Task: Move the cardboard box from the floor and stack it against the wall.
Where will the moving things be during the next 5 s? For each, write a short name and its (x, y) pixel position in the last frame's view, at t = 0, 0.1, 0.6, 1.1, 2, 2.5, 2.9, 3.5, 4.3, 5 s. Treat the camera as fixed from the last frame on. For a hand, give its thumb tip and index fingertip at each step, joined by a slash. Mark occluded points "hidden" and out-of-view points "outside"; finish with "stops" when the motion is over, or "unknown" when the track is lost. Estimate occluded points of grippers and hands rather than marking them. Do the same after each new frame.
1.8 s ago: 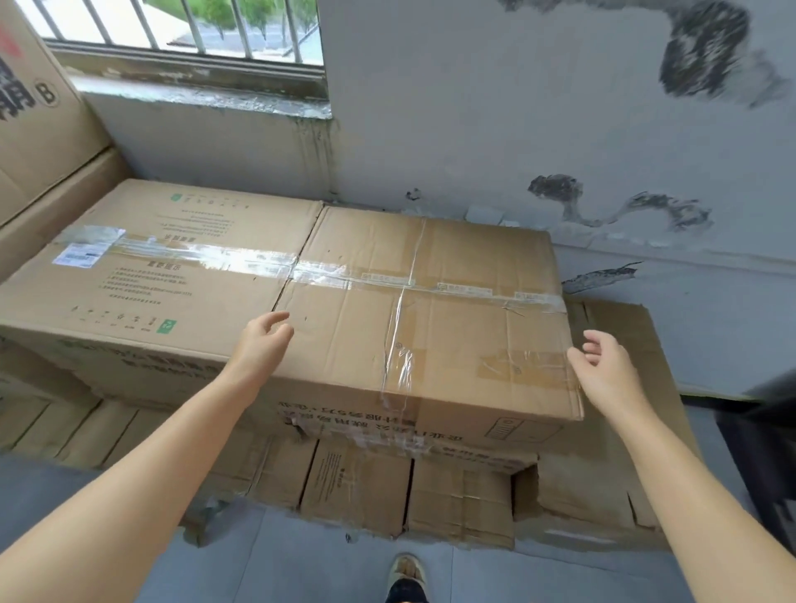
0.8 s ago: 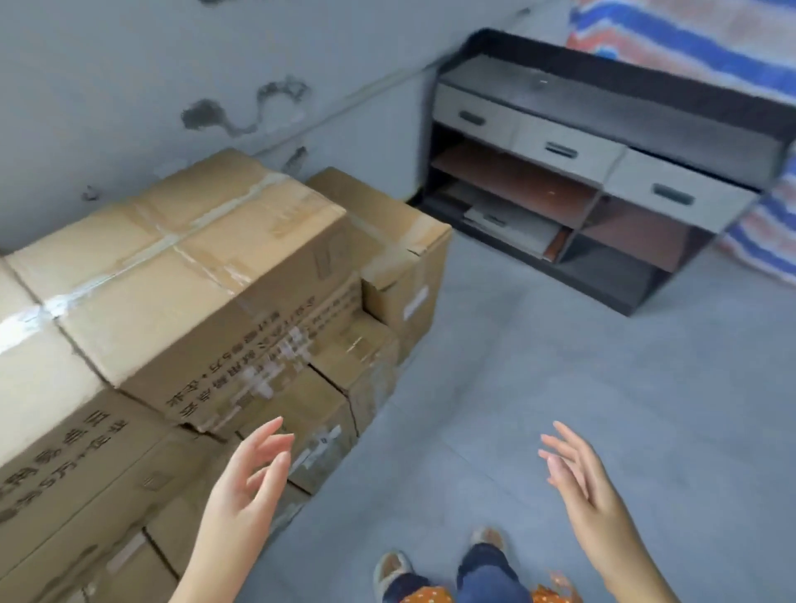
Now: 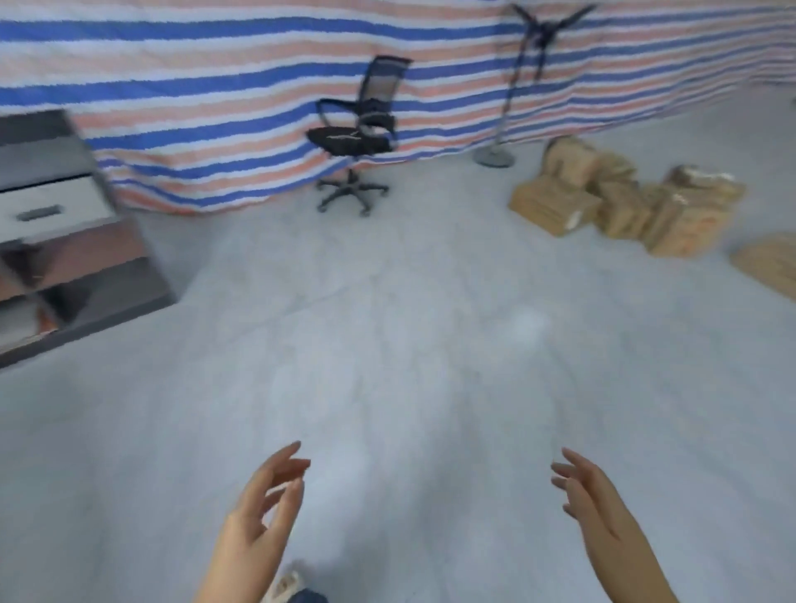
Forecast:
cardboard box with white tape strips: (771, 264) (771, 264) (771, 264) (771, 264) (771, 264) (771, 264) (771, 264) (771, 264) outside outside
left hand: (298, 485)/(319, 455) (366, 463)/(392, 439) (587, 359)/(619, 339) (755, 282)/(787, 270) outside outside outside outside (782, 235)/(772, 236) (793, 204)/(786, 208)
right hand: (583, 496)/(560, 447) (686, 525)/(654, 479) outside outside outside outside outside outside outside outside

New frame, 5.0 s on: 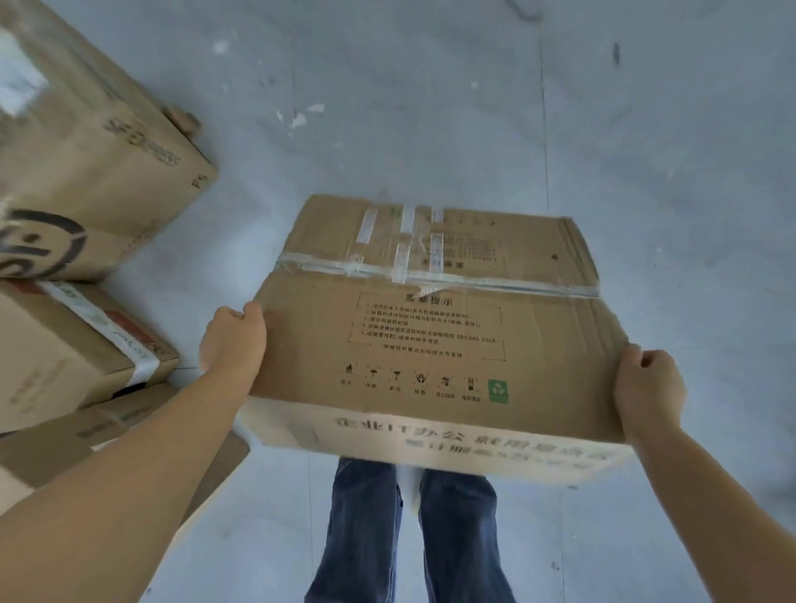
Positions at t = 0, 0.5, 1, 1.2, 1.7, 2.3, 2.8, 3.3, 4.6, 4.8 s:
cardboard box with white tape strips: (435, 323) (259, 306) hidden hidden hidden hidden hidden hidden hidden hidden
left hand: (244, 303)/(245, 320) outside unknown
right hand: (642, 346)/(628, 366) outside unknown

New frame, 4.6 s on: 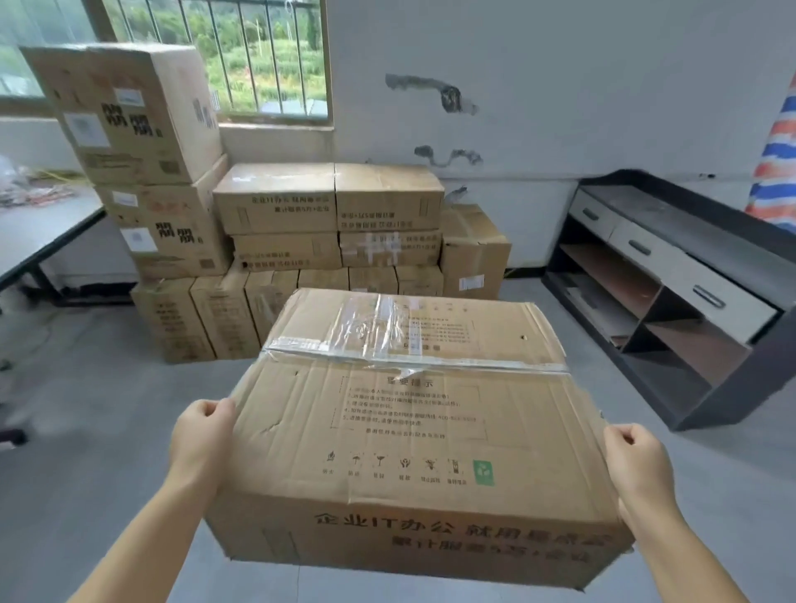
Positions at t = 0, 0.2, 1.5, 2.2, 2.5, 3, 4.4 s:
cardboard box with white tape strips: (417, 423) (391, 331) (269, 111) (268, 132) (269, 135) (254, 116) hidden
left hand: (225, 400)/(230, 417) (234, 317)/(239, 330) (191, 106)/(195, 113) (202, 127)/(204, 131) (203, 131)/(205, 135) (213, 120)/(215, 110) (433, 272)/(449, 281)
right hand: (613, 434)/(606, 446) (551, 344)/(545, 349) (343, 114)/(337, 113) (332, 131)/(328, 131) (332, 132)/(329, 133) (300, 132)/(303, 124) (382, 384)/(396, 393)

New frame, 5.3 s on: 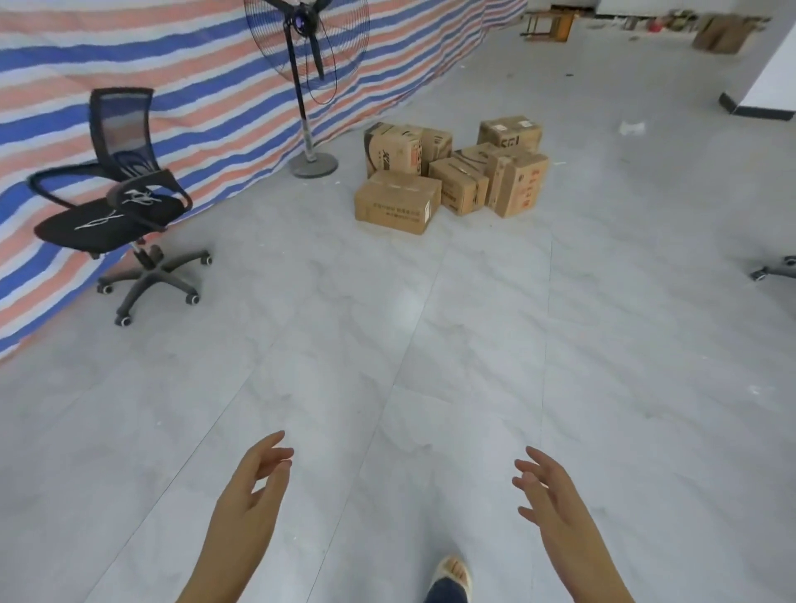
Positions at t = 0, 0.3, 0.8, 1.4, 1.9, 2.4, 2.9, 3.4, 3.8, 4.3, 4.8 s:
cardboard box with small puncture: (398, 201) (398, 201) (398, 201) (398, 201) (398, 201) (398, 201) (398, 201) (402, 199) (402, 196) (391, 154) (363, 97)
left hand: (286, 462)/(294, 437) (355, 348)/(360, 325) (352, 197)/(357, 182) (350, 142)/(355, 133) (344, 105)/(346, 106) (346, 84)/(349, 84) (362, 111)/(364, 113) (367, 182)/(363, 185) (363, 177)/(360, 181) (347, 125)/(346, 127) (316, 73)/(319, 75)
right hand: (524, 478)/(522, 454) (533, 352)/(530, 333) (484, 212)/(484, 204) (452, 142)/(451, 139) (426, 112)/(427, 112) (414, 95)/(419, 100) (423, 124)/(426, 129) (421, 195)/(427, 200) (431, 187)/(431, 192) (428, 132)/(427, 135) (409, 68)/(411, 75)

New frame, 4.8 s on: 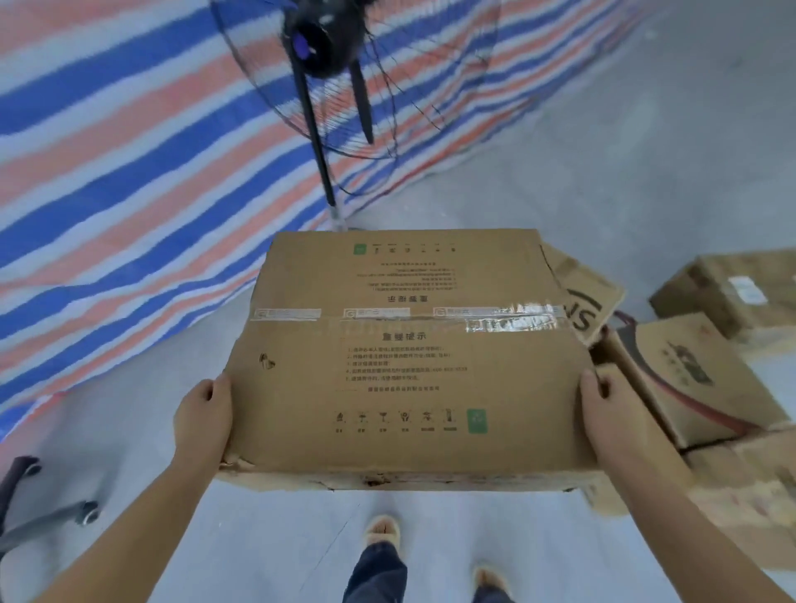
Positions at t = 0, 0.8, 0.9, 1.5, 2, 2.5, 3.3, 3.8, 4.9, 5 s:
cardboard box with small puncture: (408, 351) outside outside hidden hidden hidden hidden hidden hidden hidden
left hand: (220, 379)/(220, 407) outside unknown
right hand: (588, 373)/(587, 396) (394, 501)/(411, 514) outside unknown

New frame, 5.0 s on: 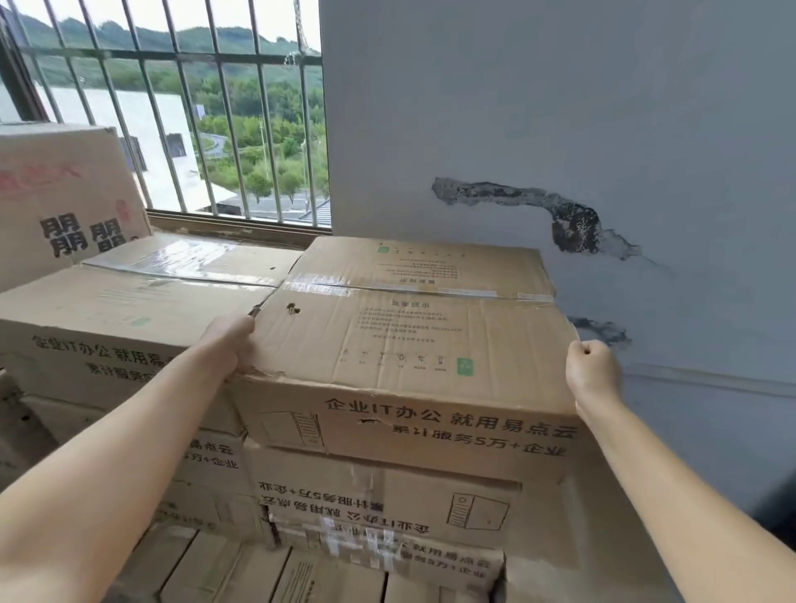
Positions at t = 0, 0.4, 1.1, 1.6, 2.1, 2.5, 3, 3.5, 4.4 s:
cardboard box with small puncture: (410, 344) (399, 354) (388, 350) (364, 368) (364, 368) (364, 368) hidden hidden hidden
left hand: (246, 331)/(248, 333) (253, 343)/(262, 335) (235, 349)/(234, 349) (236, 366)/(242, 338) (260, 595)/(287, 562) outside unknown
right hand: (583, 348)/(575, 362) (552, 362)/(545, 372) (539, 389)/(547, 394) (514, 427)/(548, 394) outside unknown

